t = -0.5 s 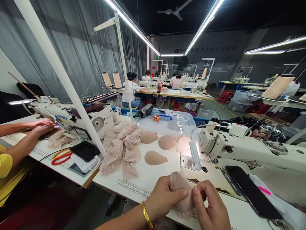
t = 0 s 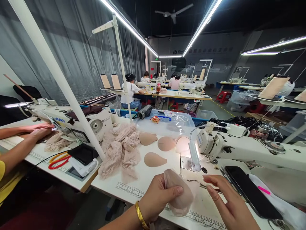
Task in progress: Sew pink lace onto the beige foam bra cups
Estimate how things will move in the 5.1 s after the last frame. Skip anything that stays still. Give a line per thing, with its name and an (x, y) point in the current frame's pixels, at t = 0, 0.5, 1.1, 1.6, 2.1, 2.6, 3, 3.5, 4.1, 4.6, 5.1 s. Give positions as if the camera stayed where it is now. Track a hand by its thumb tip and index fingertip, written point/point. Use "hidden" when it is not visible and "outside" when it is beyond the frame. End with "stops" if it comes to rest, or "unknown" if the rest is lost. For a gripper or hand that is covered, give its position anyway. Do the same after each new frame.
beige foam bra cup with pink lace: (179, 192) (179, 199) (183, 205) (182, 208) (179, 201) (180, 202) (181, 201) (176, 196) (181, 210) (186, 225) outside
left hand: (184, 190)/(186, 184) (185, 208)/(188, 204) (189, 215)/(192, 210) (187, 219)/(196, 214) (184, 194)/(186, 179) (188, 198)/(191, 183) (186, 194)/(188, 181) (179, 190)/(179, 180) (184, 223)/outside outside outside
right hand: (207, 188)/(204, 180) (211, 208)/(209, 209) (205, 209)/(209, 219) (210, 216)/(208, 201) (205, 187)/(205, 186) (197, 198)/(199, 209) (203, 195)/(200, 197) (203, 191)/(205, 200) (222, 229)/(217, 225) (204, 216)/(209, 228) (206, 224)/outside

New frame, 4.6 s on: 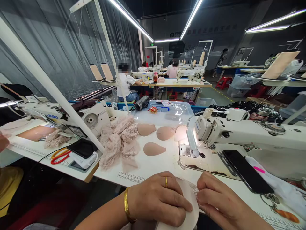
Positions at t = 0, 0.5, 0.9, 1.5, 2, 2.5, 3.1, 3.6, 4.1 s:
beige foam bra cup with pink lace: (183, 206) (184, 211) (184, 212) (183, 211) (183, 191) (185, 176) (189, 167) (191, 154) (192, 156)
left hand: (182, 218)/(173, 228) (182, 224)/(172, 229) (185, 226)/(176, 225) (188, 228)/(175, 223) (190, 193)/(187, 185) (186, 177)/(190, 170) (178, 177)/(180, 178) (181, 158)/(183, 156) (179, 153)/(183, 157)
right hand: (199, 197)/(204, 208) (202, 204)/(205, 216) (203, 189)/(205, 195) (197, 191)/(201, 202) (193, 198)/(191, 177) (200, 174)/(190, 169) (196, 166)/(189, 166) (209, 158)/(198, 151) unknown

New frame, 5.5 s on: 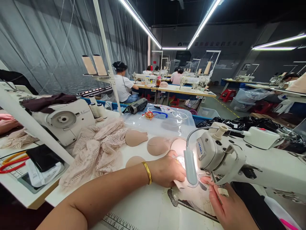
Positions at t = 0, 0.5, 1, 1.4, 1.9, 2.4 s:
beige foam bra cup with pink lace: (189, 180) (189, 179) (188, 178) (190, 181) (189, 187) (189, 174)
right hand: (210, 188)/(204, 180) (210, 190)/(206, 190) (210, 193)/(202, 187) (209, 195)/(200, 187) (204, 203)/(194, 204) (199, 193)/(191, 182)

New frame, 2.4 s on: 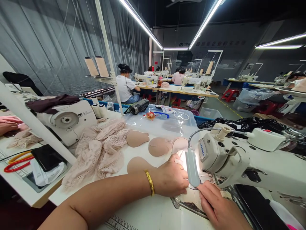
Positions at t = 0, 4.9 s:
left hand: (186, 187)/(179, 185) (136, 212)/(149, 204)
right hand: (202, 196)/(193, 183) outside

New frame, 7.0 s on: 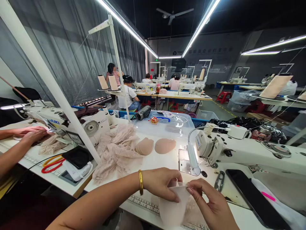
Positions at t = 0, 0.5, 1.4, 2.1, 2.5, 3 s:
pink lace piece: (190, 208) (180, 167) (179, 163) (183, 163) stops
beige foam bra cup: (173, 206) (186, 178) (189, 173) (190, 171) (191, 171) (190, 168)
left hand: (177, 204)/(181, 186) (182, 181)/(179, 182) (185, 177)/(183, 179) (188, 174)/(184, 172) (186, 169)/(184, 171) (183, 167)/(183, 169)
right hand: (191, 190)/(187, 192) (191, 178)/(186, 180) (200, 181)/(191, 174) (200, 177)/(192, 172) stops

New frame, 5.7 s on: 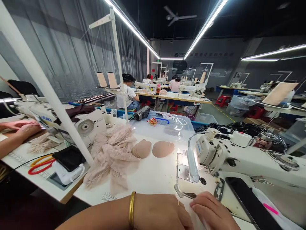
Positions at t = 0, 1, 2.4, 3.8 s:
pink lace piece: (196, 218) (201, 202) (196, 193) (198, 180)
beige foam bra cup: (192, 217) (195, 193) (191, 182) (187, 180)
left hand: outside (183, 205)/(191, 207) (176, 180)/(178, 181) (179, 201)/(180, 184)

